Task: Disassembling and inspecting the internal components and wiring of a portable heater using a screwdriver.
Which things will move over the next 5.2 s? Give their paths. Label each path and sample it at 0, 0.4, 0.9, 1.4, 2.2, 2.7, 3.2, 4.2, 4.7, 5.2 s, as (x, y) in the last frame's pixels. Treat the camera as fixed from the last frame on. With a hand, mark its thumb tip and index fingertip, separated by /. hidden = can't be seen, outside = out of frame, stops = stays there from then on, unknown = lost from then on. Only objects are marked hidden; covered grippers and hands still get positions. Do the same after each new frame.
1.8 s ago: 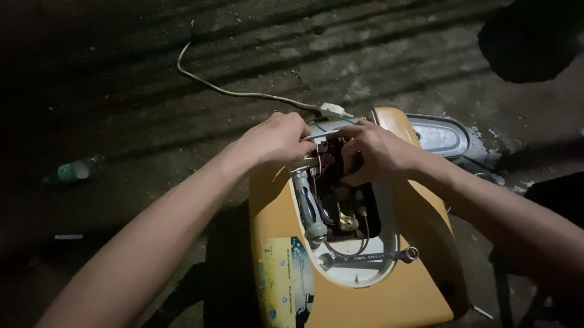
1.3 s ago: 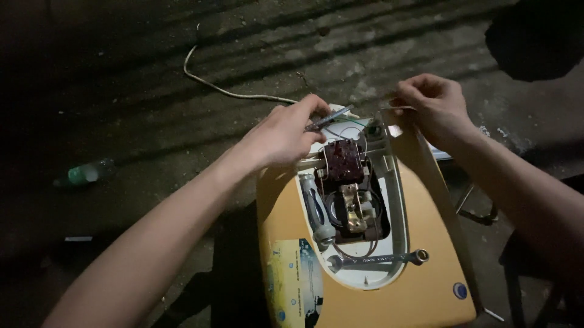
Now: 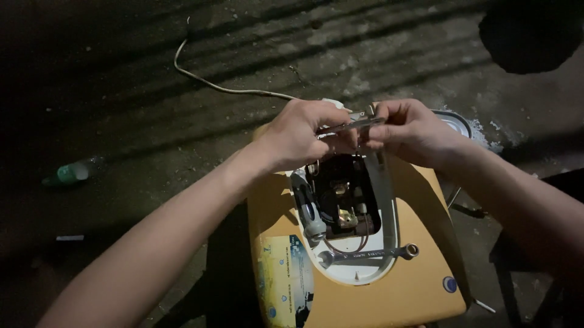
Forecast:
metal screwdriver shaft: (336, 129) (338, 134) (325, 127) (328, 128) (324, 136) (332, 122) (329, 115) (328, 145) (327, 145) (317, 124)
small black bracket with screw: hidden hidden hidden hidden hidden hidden (357, 132) (339, 165) (337, 166) (345, 141)
left hand: (352, 147)/(354, 140) (345, 154)/(347, 146) (333, 148)/(339, 143) (341, 156)/(338, 142) (336, 158)/(333, 156) (351, 148)/(344, 140) (350, 133)/(352, 130) (325, 173)/(322, 168) (326, 174)/(320, 170) (341, 135)/(336, 148)
right hand: (368, 132)/(375, 130) (361, 141)/(370, 136) (419, 73)/(424, 87) (355, 168)/(360, 156) (365, 144)/(375, 140) (355, 149)/(365, 141) (358, 142)/(373, 139) (351, 170)/(358, 166) (347, 171)/(354, 169) (367, 152)/(377, 141)

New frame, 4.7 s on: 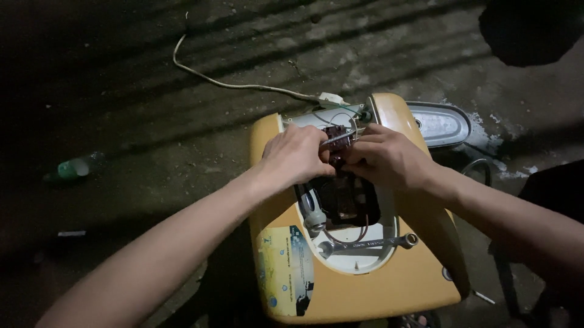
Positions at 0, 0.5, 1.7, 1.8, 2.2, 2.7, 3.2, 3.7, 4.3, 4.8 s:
metal screwdriver shaft: (328, 141) (319, 120) (322, 148) (320, 147) (326, 147) (320, 141) (317, 129) (314, 125) (309, 133) (310, 137)
small black bracket with screw: (339, 162) (347, 137) hidden hidden hidden hidden (340, 155) (337, 155) (337, 163) (335, 167)
left hand: (328, 170)/(322, 165) (343, 131)/(338, 143) (325, 173)/(319, 172) (325, 175)/(321, 172) (331, 179)/(327, 173) (330, 166)/(329, 159) (325, 158)/(324, 151) (323, 153)/(325, 143) (322, 161)/(323, 153) (321, 166)/(318, 155)
right hand: (349, 167)/(355, 165) (369, 148)/(378, 137) (344, 166)/(348, 166) (341, 166)/(344, 167) (332, 162)/(337, 163) (346, 170)/(352, 173) (406, 95)/(416, 96) (439, 65)/(429, 82) (414, 70)/(403, 89) (413, 70)/(402, 90)

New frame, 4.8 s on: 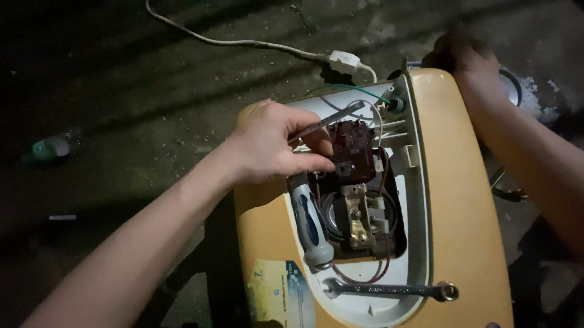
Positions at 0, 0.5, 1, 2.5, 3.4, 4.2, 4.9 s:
metal screwdriver shaft: (312, 128) (334, 147) (333, 144) (335, 141) (320, 124) (344, 127) (338, 128)
small black bracket with screw: (344, 169) (349, 179) (349, 177) (357, 177) (353, 162) (383, 161) (378, 159)
left hand: (326, 167)/(323, 153) (330, 177)/(334, 162) (328, 174)/(330, 159) (334, 171)/(328, 154) (335, 158)/(324, 157) (371, 166)/(377, 155) (362, 165)/(366, 159)
right hand: (457, 28)/(436, 56) (459, 32)/(450, 45) (469, 39)/(460, 51) (380, 181)/(384, 179) (437, 93)/(434, 81) (391, 166)/(396, 158) (388, 164)/(389, 162)

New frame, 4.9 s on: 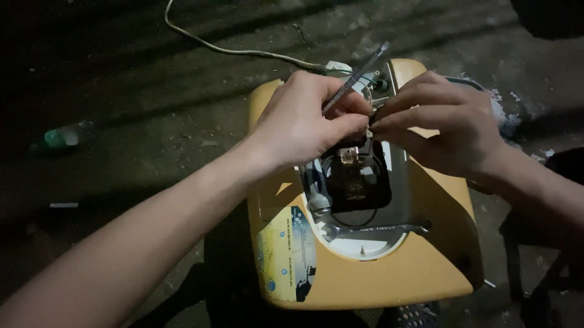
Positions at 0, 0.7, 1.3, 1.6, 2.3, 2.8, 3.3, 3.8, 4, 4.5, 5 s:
metal screwdriver shaft: (339, 95) (336, 102) (249, 55) (259, 82) (305, 82) (307, 99) (322, 119) (325, 116) (316, 111) (314, 114) (323, 117)
small black bracket with screw: (370, 124) (364, 131) (425, 68) (400, 99) (384, 120) (364, 128) (357, 145) (350, 147) (349, 139) stops
left hand: (358, 123)/(361, 122) (349, 127)/(346, 120) (248, 18)/(275, 32) (253, 33)/(284, 59) (328, 96)/(336, 89) (332, 119)/(341, 103) (340, 143)/(343, 138) (335, 144)/(333, 141) (332, 136)/(331, 135) (333, 140)/(327, 142) (333, 142)/(326, 143)
right hand: (379, 134)/(379, 129) (383, 131)/(376, 122) (447, 68)/(443, 72) (424, 93)/(423, 95) (401, 103)/(403, 123) (388, 123)/(395, 142) (378, 146)/(372, 135) (373, 147)/(360, 138) (379, 126)/(369, 110) (385, 122)/(377, 104) (367, 141)/(360, 130)

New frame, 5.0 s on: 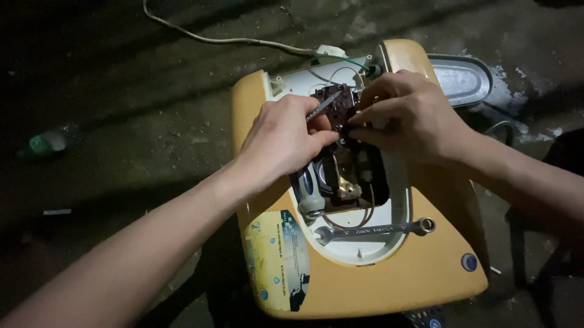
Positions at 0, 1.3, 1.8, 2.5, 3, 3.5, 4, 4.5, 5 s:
metal screwdriver shaft: (316, 111) (284, 101) (270, 75) (331, 69) (343, 86) (302, 83) (358, 103) (368, 115) (366, 110)
small black bracket with screw: (343, 136) (345, 130) (348, 127) (351, 123) (349, 124) (348, 125) hidden hidden hidden
left hand: (327, 138)/(320, 139) (318, 49)/(321, 19) (348, 92)/(358, 88) (339, 123)/outside (334, 110)/(366, 57) (336, 97)/(355, 78) (368, 138)/(365, 111) (369, 135)/(365, 122) (366, 132)/(365, 116)
right hand: (362, 134)/(355, 124) (360, 133)/(357, 122) (362, 131)/(362, 121) (362, 133)/(357, 121) (363, 134)/(367, 127) (366, 130)/(358, 121) (372, 126)/(378, 121) (376, 122)/(375, 116) (370, 129)/(366, 116)

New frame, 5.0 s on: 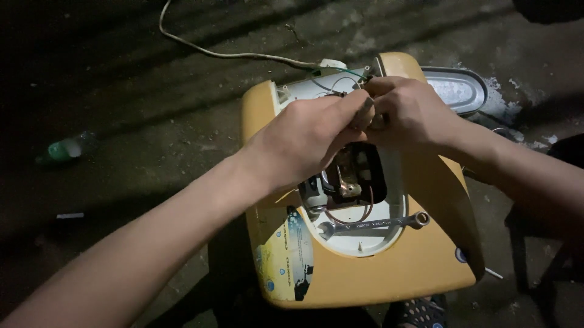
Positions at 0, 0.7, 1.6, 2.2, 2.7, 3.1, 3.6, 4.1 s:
metal screwdriver shaft: (361, 114) (314, 140) (315, 136) (327, 145) (328, 140) (330, 141) (321, 177) (326, 174)
small black bracket with screw: hidden hidden hidden hidden hidden hidden (347, 109) (346, 90)
left hand: (362, 135)/(360, 120) (338, 133)/(341, 142) (345, 122)/(343, 135) (339, 139)/(343, 149) (335, 137)/(351, 140) (338, 140)/(349, 136) (332, 182)/(341, 174) (350, 187)/(341, 179)
right hand: (367, 134)/(364, 122) (359, 134)/(353, 126) (365, 130)/(360, 128) (365, 131)/(360, 121) (372, 126)/(359, 117) (372, 126)/(360, 116) (358, 117)/(359, 109) (364, 95)/(366, 91)

